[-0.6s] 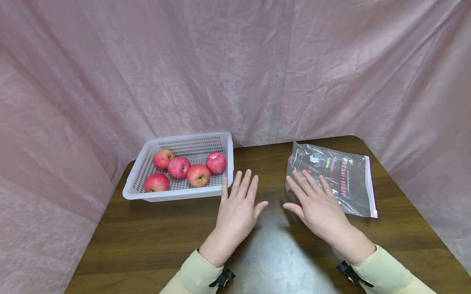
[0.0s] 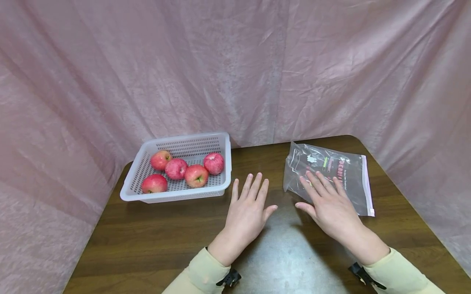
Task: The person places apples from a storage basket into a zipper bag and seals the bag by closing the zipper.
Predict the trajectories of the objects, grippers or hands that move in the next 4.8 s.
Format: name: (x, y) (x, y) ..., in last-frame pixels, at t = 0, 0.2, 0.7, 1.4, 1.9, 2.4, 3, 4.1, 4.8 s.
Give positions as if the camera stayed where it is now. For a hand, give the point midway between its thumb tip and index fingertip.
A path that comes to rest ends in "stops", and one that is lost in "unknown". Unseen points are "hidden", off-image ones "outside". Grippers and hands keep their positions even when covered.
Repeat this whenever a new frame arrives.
clear zipper bag with pink print: (329, 177) (329, 177) (329, 177) (329, 177) (329, 177) (323, 179) (313, 182) (305, 187) (300, 192)
left hand: (270, 193) (274, 193) (286, 193) (306, 195) (303, 199) (297, 201) (281, 200) (294, 205) (288, 207)
right hand: (296, 190) (301, 189) (315, 191) (325, 198) (326, 208) (324, 212) (315, 220) (320, 189) (317, 215)

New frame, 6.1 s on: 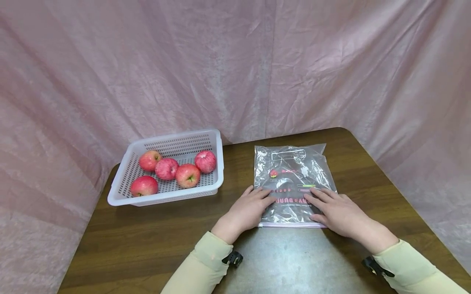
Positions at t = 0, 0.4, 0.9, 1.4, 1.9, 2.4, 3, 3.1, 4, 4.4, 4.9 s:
clear zipper bag with pink print: (292, 185) (291, 183) (291, 184) (290, 188) (290, 189) (288, 189) (288, 189) (289, 189) (293, 197) stops
left hand: (268, 202) (273, 205) (271, 208) (270, 206) (269, 205) (277, 213) (276, 213) (276, 214) (282, 220) (280, 222) (277, 217)
right hand: (304, 206) (298, 205) (296, 207) (293, 215) (291, 216) (296, 185) (297, 188) (298, 189) (297, 195) (299, 196) (303, 199)

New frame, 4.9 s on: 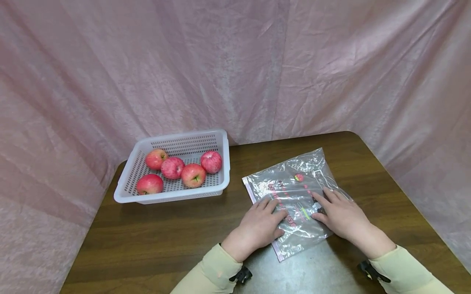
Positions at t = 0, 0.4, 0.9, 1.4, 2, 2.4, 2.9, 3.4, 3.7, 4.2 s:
left hand: (283, 221) (276, 215) (262, 209) (256, 206) (254, 204) (253, 204) (252, 204) (253, 205) (255, 203) (262, 194)
right hand: (309, 203) (304, 199) (276, 202) (269, 211) (267, 216) (265, 218) (267, 220) (272, 218) (274, 214) (275, 207)

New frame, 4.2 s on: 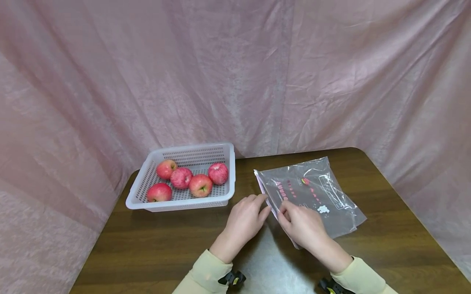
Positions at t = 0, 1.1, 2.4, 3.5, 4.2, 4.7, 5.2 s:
right hand: (278, 214) (277, 208) (277, 199) (290, 192) stops

